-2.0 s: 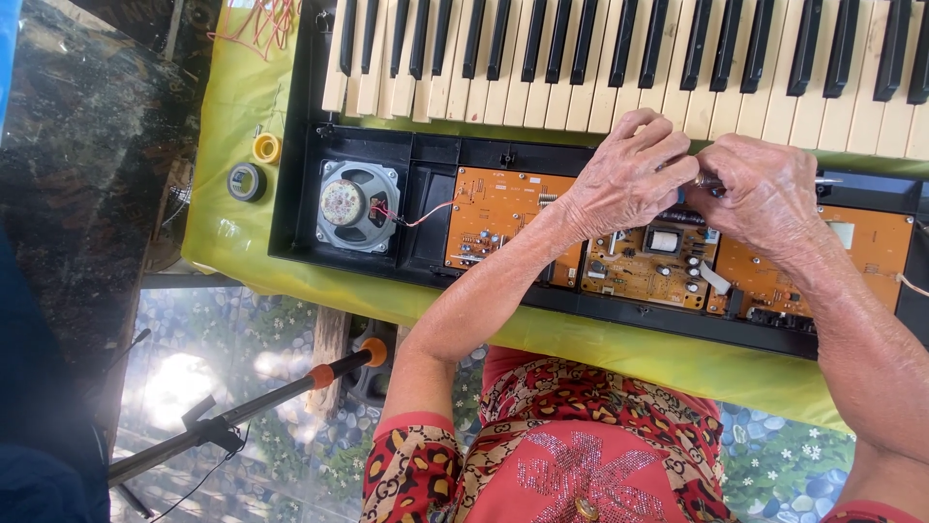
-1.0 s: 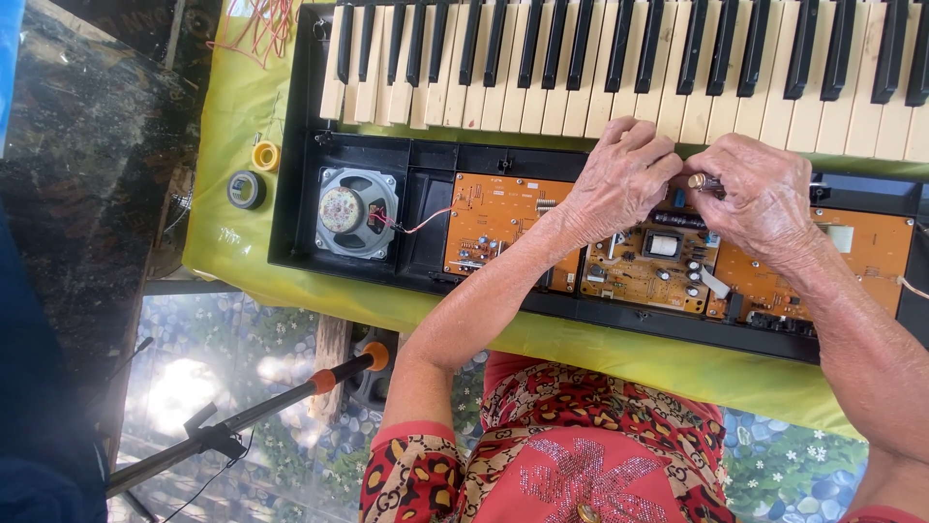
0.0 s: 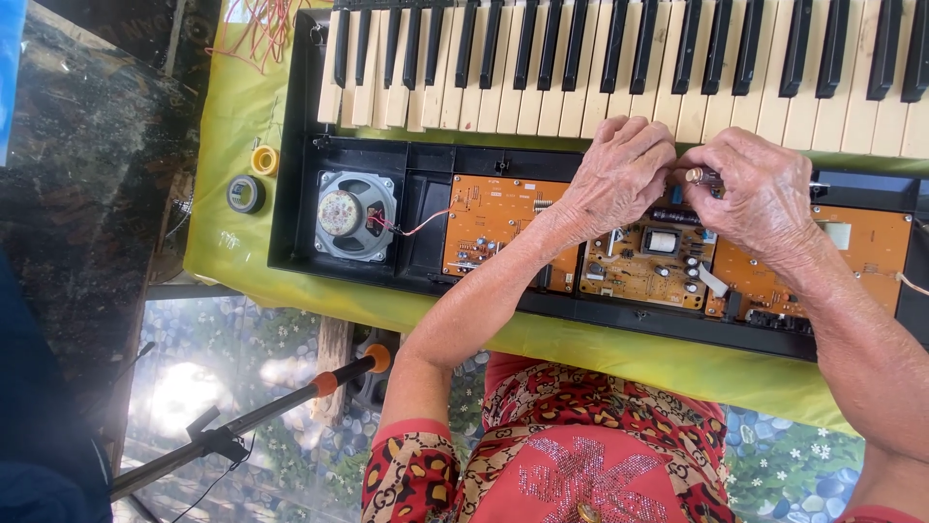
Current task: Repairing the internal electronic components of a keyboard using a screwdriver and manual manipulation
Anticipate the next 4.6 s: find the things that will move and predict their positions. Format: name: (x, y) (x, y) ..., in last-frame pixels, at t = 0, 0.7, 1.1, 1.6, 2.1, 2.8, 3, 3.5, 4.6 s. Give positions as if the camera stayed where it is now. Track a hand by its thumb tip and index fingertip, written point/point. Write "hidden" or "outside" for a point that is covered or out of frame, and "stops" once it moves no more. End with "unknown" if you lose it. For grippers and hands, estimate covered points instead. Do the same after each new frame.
slim screwdriver with brass end cap: (717, 180) (736, 189) (738, 191) (734, 195) (736, 194) (729, 193) (726, 191) (730, 193) (757, 187)
left hand: (662, 163)/(668, 157) (648, 169)/(660, 176) (649, 166)/(660, 173) (643, 182)/(649, 178) (639, 181)/(647, 180) outside (579, 352)/(582, 328) (403, 381)/(429, 370) (646, 195)/(685, 139)
right hand: (692, 162)/(682, 156) (687, 182)/(693, 176) (686, 183)/(696, 185) (674, 176)/(693, 192) (675, 170)/(693, 194) (667, 176)/(675, 186) (645, 180)/(664, 177) (648, 176)/(658, 174) (680, 177)/(682, 179)

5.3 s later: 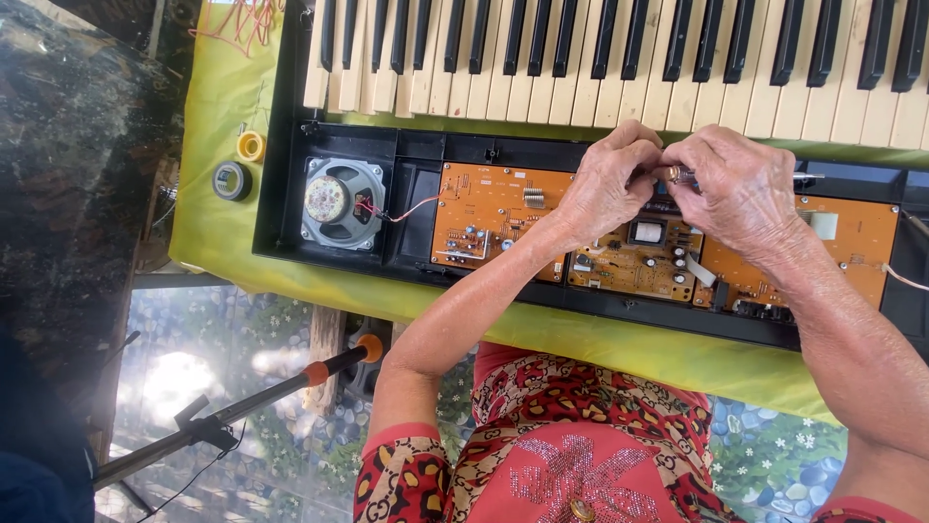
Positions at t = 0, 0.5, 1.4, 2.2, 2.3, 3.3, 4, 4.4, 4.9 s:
slim screwdriver with brass end cap: (726, 177) (729, 179) (728, 178) (809, 182) (755, 236) (757, 174) (777, 168) (766, 179) (775, 185)
left hand: (638, 175)/(651, 177) (660, 173)/(663, 172) (657, 178)/(664, 174) (665, 164)/(660, 137) (664, 174)/(665, 164) (653, 176)/(660, 169) (653, 173)/(666, 174) (647, 173)/(658, 184) (648, 178)/(661, 185)
right hand: (676, 164)/(671, 157) (663, 161)/(667, 165) (667, 163)/(672, 166) (665, 180)/(602, 119) (517, 368)/(540, 267) (671, 196)/(681, 156) (691, 171)/(682, 178) (678, 187)/(669, 197) (673, 187)/(678, 196)

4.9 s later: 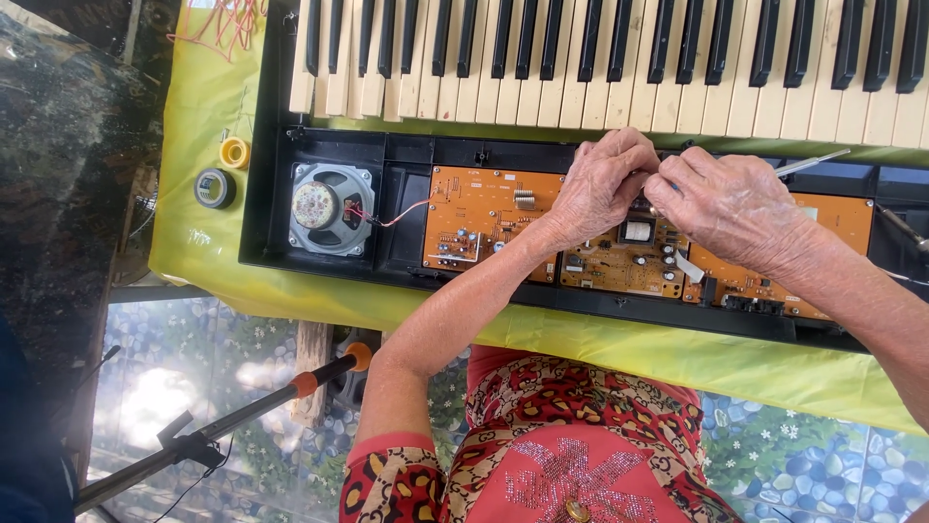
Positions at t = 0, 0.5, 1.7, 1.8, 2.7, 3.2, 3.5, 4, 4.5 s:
slim screwdriver with brass end cap: (762, 176) (759, 169) (751, 165) (750, 164) (700, 163) (737, 170) (752, 167) (731, 166) (711, 166)
right hand: (664, 180)/(669, 189) (667, 162)/(686, 174) (669, 166)/(678, 183) (666, 166)/(674, 179) (680, 173)/(687, 179) (667, 169)/(678, 161) (663, 189)/(683, 160) (702, 213)/(686, 165) (680, 152)/(694, 147)

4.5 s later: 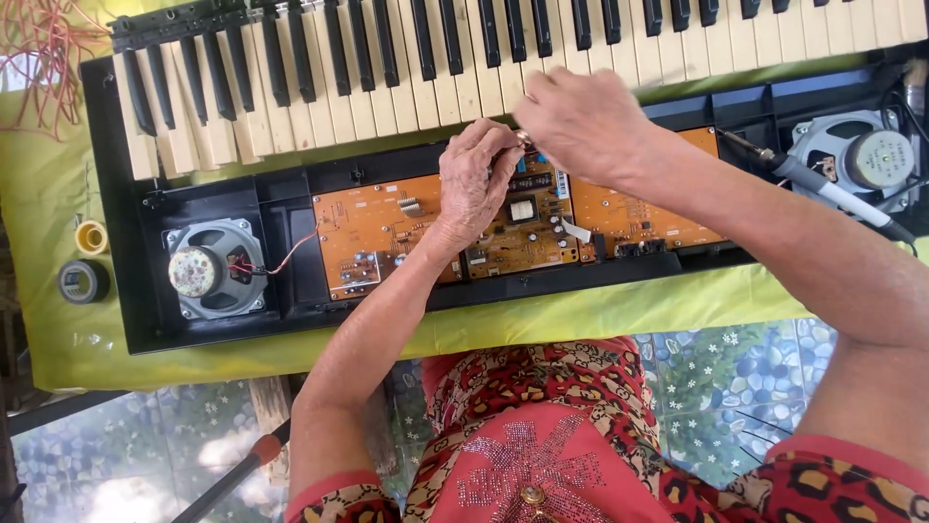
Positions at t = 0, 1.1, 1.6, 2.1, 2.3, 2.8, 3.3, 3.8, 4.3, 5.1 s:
slim screwdriver with brass end cap: (566, 131) (554, 140) (434, 423) (612, 45) (604, 116) (587, 102) (541, 117) (536, 125) (587, 108) (577, 123)
right hand: (537, 124)/(546, 118) (534, 146)/(542, 145) outside/(333, 500) (510, 91)/(537, 82) (538, 146)/(520, 152) (520, 166)/(537, 149) (525, 144)/(543, 152) (526, 134)/(537, 132) (521, 152)/(525, 146) (530, 150)/(535, 131)

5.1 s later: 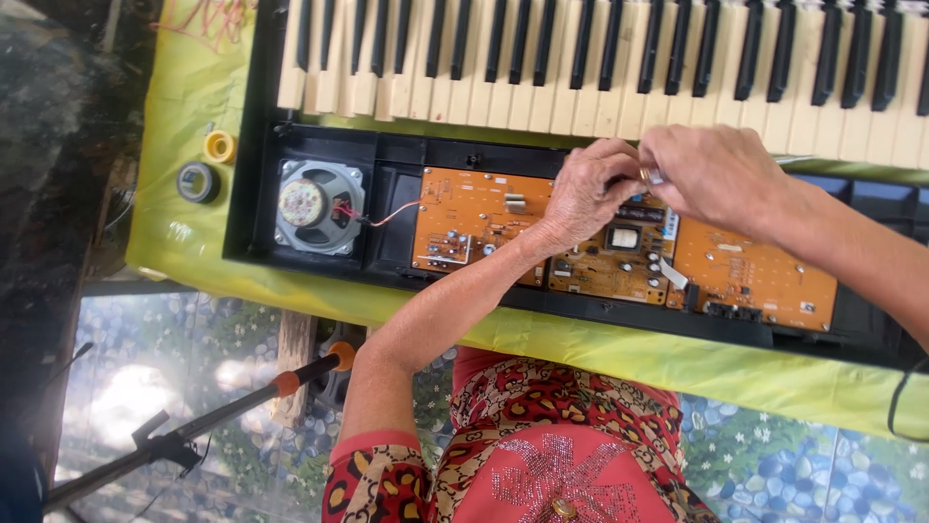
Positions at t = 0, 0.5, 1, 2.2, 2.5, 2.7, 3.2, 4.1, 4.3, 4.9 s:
slim screwdriver with brass end cap: (711, 169) (727, 147) (650, 159) (659, 175) (718, 159) (724, 158) (661, 159) (682, 196) (680, 197) (705, 202)
left hand: (651, 179)/(643, 177) (635, 175)/(638, 177) (639, 183)/(634, 181) (632, 182)/(635, 176) (624, 181)/(632, 178) (628, 182)/(635, 176) (633, 180)/(631, 181) (641, 167)/(641, 165) stops
right hand: (651, 181)/(663, 164) (655, 178)/(648, 181) (643, 167)/(667, 180) (647, 180)/(659, 162) (655, 160)/(676, 171) (659, 163)/(674, 167) (645, 164)/(673, 172) (657, 199)/(666, 176) (663, 196)/(662, 179) (647, 193)/(660, 181)

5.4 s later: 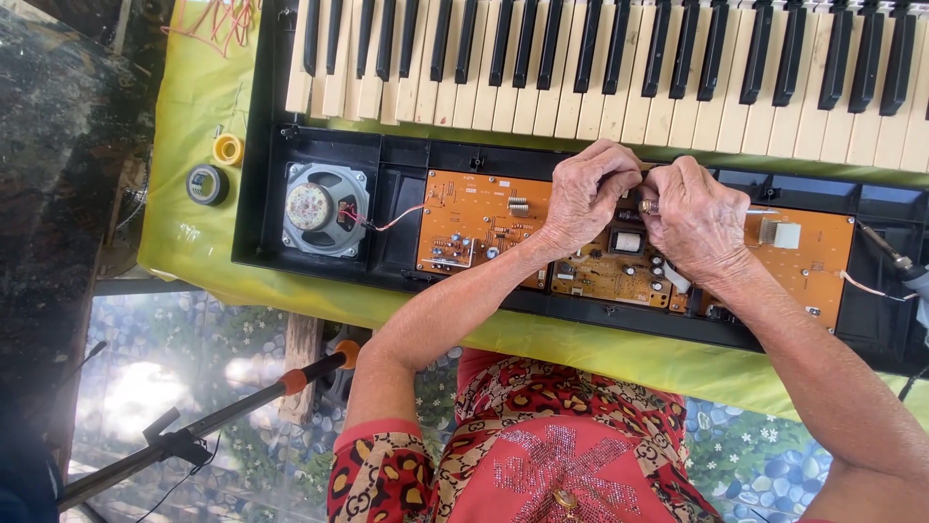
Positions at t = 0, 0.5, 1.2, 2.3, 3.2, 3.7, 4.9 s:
slim screwdriver with brass end cap: (705, 209) (707, 213) (706, 193) (707, 195) (714, 195) (717, 195) (668, 201)
left hand: (641, 167)/(640, 181) (641, 173)/(636, 182) (638, 166)/(639, 178) (623, 171)/(633, 176) (634, 176)/(644, 174) (643, 165)/(648, 170) (638, 179)/(637, 177)
right hand: (644, 193)/(660, 188) (640, 190)/(659, 188) (648, 189)/(652, 174) (658, 184)/(657, 178) (655, 176)/(662, 179) stops

